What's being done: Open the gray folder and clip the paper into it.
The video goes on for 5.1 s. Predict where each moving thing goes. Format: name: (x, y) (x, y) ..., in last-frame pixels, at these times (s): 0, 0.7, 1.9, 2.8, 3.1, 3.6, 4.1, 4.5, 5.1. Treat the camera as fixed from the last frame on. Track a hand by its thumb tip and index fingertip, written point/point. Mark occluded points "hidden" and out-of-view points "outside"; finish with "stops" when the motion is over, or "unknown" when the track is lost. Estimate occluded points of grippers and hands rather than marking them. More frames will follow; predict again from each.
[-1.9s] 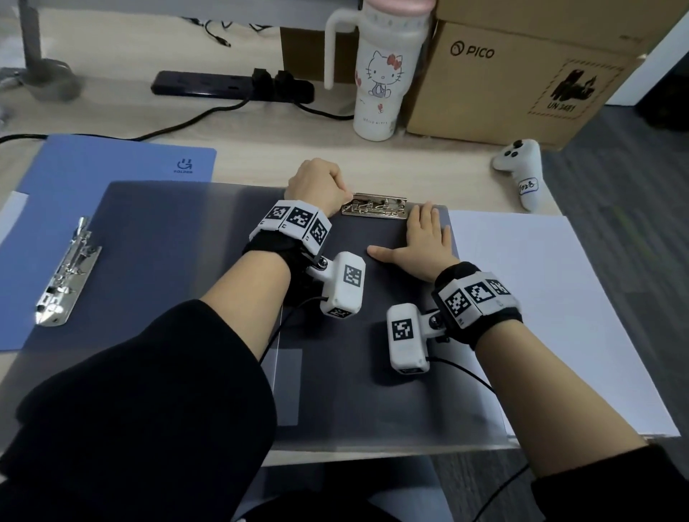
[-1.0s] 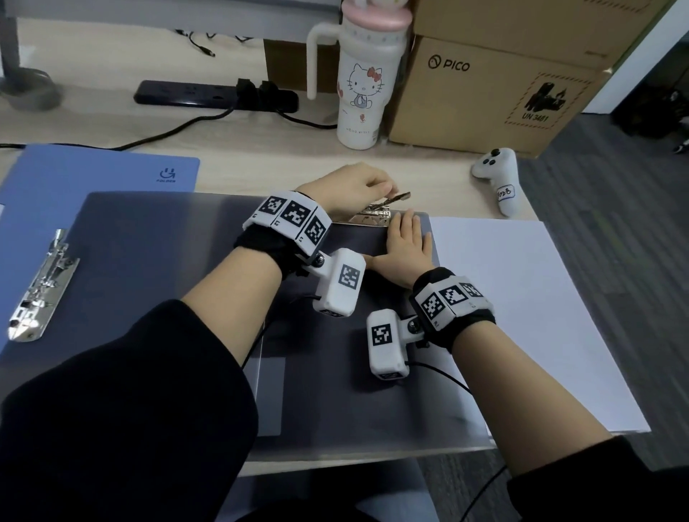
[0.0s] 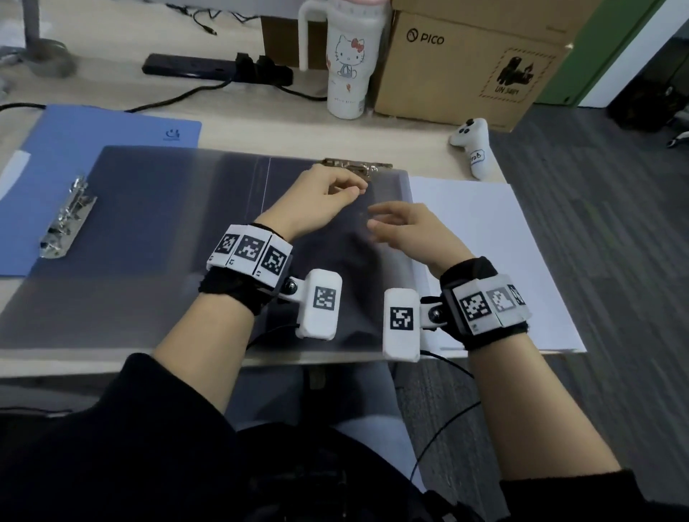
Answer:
sheaf of white paper: (490, 248) (490, 248) (474, 255) (464, 246) (466, 246) (463, 238) (482, 235) (509, 148) (449, 152)
left hand: (355, 191)/(368, 190) (465, 293)/(462, 256) (466, 266)/(472, 263) (463, 265)/(467, 270) (463, 269)/(464, 273) (466, 267)/(467, 271) (445, 250)/(449, 237) (433, 192)/(443, 193) (315, 160)/(337, 177)
right hand: (369, 222)/(367, 212) (501, 291)/(559, 277) (497, 266)/(503, 252) (465, 275)/(493, 236) (483, 273)/(502, 239) (446, 287)/(494, 245) (559, 258)/(555, 228) (636, 222)/(630, 177) (461, 215)/(472, 208)

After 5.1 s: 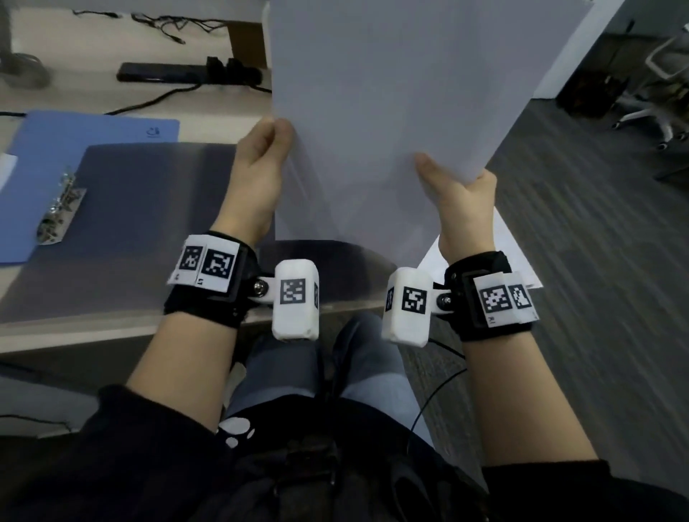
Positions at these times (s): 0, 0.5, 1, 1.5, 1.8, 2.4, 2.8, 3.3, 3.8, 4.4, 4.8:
sheaf of white paper: (398, 108) (320, 125) (309, 195) (315, 217) (314, 215) (310, 214) (311, 217) (313, 216) (312, 216) (318, 219) (324, 221)
left hand: (288, 122)/(307, 134) (240, 129)/(258, 142) (245, 180)/(238, 164) (254, 200)/(253, 185) (254, 198)/(259, 190) (249, 199)/(258, 192) (250, 199)/(244, 177) (264, 191)/(289, 175) (264, 178)/(288, 171) (283, 146)/(291, 144) (308, 117)/(303, 123)
right hand: (414, 158)/(422, 152) (403, 143)/(410, 138) (388, 186)/(392, 166) (389, 206)/(386, 192) (387, 211)/(384, 209) (359, 211)/(367, 211) (361, 212)/(380, 204) (333, 200)/(364, 177) (313, 173)/(353, 150) (316, 174)/(322, 139) (313, 174)/(321, 141)

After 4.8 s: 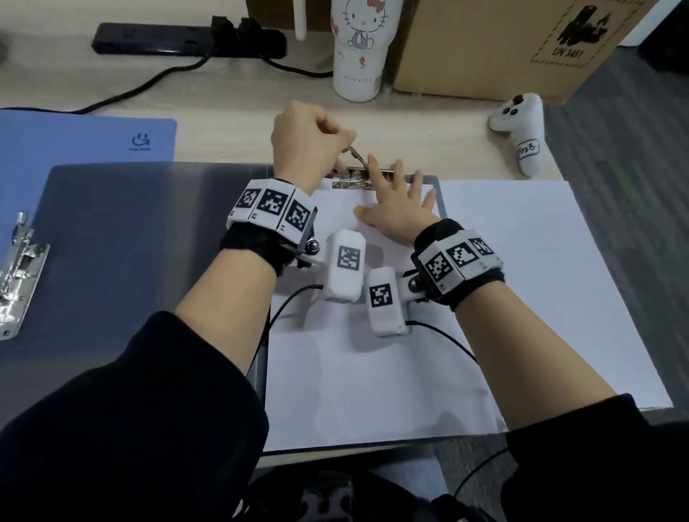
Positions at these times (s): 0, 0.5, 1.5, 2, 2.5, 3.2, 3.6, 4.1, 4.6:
sheaf of white paper: (549, 285) (549, 285) (549, 285) (549, 285) (549, 285) (549, 285) (546, 282) (522, 267) (521, 268)
left hand: (356, 131)/(349, 140) (329, 155)/(327, 155) (323, 166)/(324, 154) (409, 270)/(411, 252) (517, 335)/(524, 320) (499, 340)/(516, 316) (501, 339)/(522, 320) (540, 316)/(551, 323) (538, 310)/(541, 311)
right hand: (357, 209)/(369, 157) (357, 207)/(370, 158) (365, 216)/(401, 163) (438, 295)/(435, 255) (588, 339)/(598, 314) (598, 346)/(639, 335) (615, 342)/(609, 323) (529, 351)/(558, 328) (532, 346)/(570, 315)

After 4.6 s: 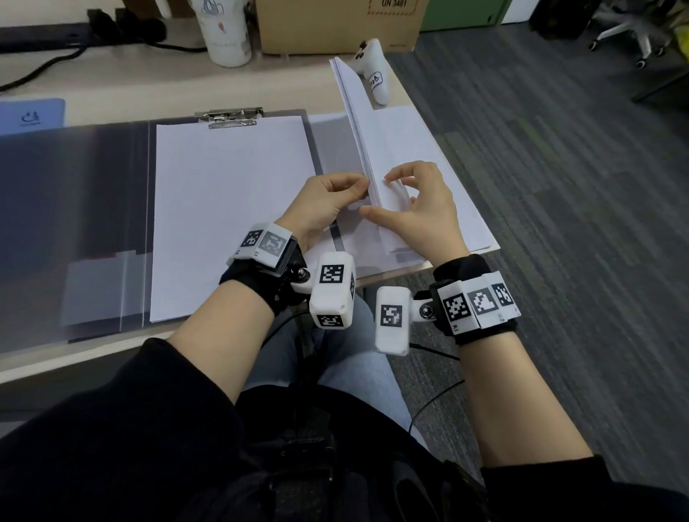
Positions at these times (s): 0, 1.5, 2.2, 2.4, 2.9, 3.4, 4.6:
sheaf of white paper: (364, 161) (384, 100) (289, 77) (267, 65) (164, 80) (78, 191) (44, 238)
left hand: (368, 182)/(374, 184) (330, 148)/(338, 142) (125, 95)/(148, 105) (126, 133)/(149, 147) (14, 162)/(23, 191) outside outside
right hand: (362, 205)/(389, 178) (442, 161)/(452, 124) (318, 161)/(318, 151) (284, 153)/(286, 136) (203, 149)/(194, 142) (133, 191)/(122, 153) (80, 236)/(95, 202)

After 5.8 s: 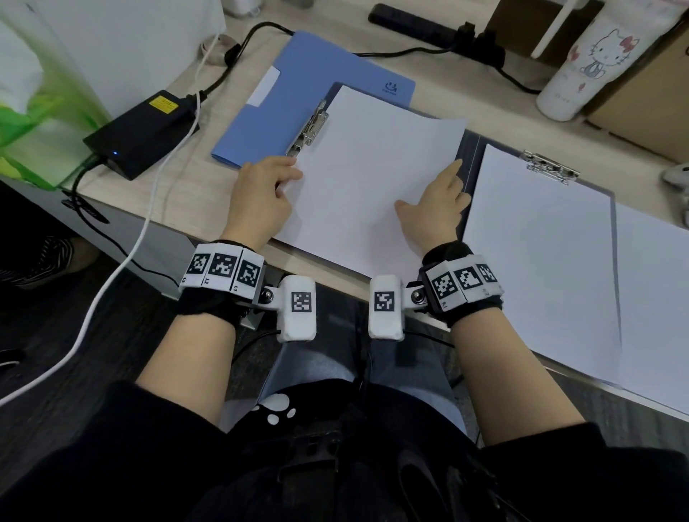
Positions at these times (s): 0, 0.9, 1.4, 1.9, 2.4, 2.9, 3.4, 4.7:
sheaf of white paper: (366, 181) (368, 187) (369, 187) (370, 187) (369, 190) (370, 189) (369, 189) (439, 148)
left hand: (272, 191)/(299, 174) (274, 164)/(301, 165) (301, 107)/(322, 114) (295, 79)/(309, 99) (301, 125)/(297, 123) (302, 154)/(285, 150) (298, 150)/(288, 151) (411, 159)/(393, 64)
right hand: (401, 200)/(458, 163) (314, 188)/(343, 137) (297, 189)/(329, 125) (298, 188)/(331, 126) (299, 188)/(333, 127) (297, 189)/(332, 129) (297, 187)/(333, 128) (397, 218)/(425, 154)

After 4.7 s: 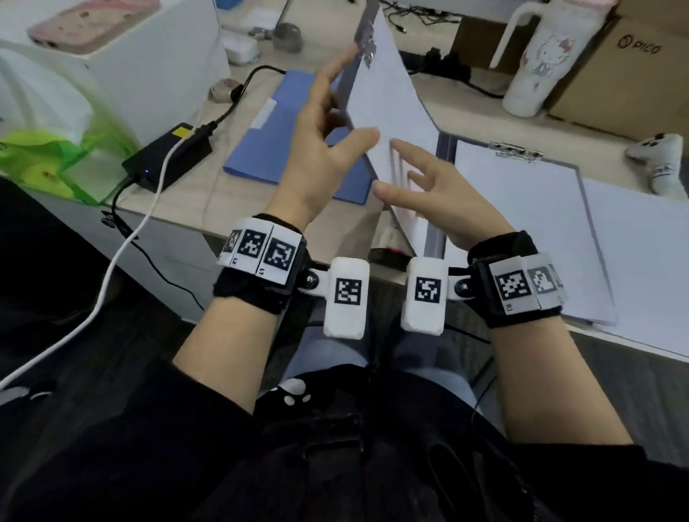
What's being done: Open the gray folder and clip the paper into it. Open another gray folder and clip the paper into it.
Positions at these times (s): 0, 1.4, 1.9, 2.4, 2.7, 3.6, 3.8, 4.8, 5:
gray clip folder: (436, 172) (512, 223) (512, 217) (493, 180) (445, 162) (331, 130) (324, 130) (315, 127) (315, 127)
left hand: (374, 132)/(354, 67) (495, 206)/(481, 191) (487, 202)/(460, 199) (448, 180)/(443, 165) (378, 165)/(369, 158) (270, 125)/(262, 105) (266, 125)/(260, 107) (355, 147)/(350, 132) (392, 159)/(389, 145)
right hand: (371, 183)/(393, 138) (634, 270)/(630, 261) (609, 261)/(626, 249) (566, 225)/(578, 223) (506, 194)/(525, 191) (366, 149)/(373, 139) (356, 150)/(367, 145) (387, 153)/(392, 146) (418, 165)/(418, 159)

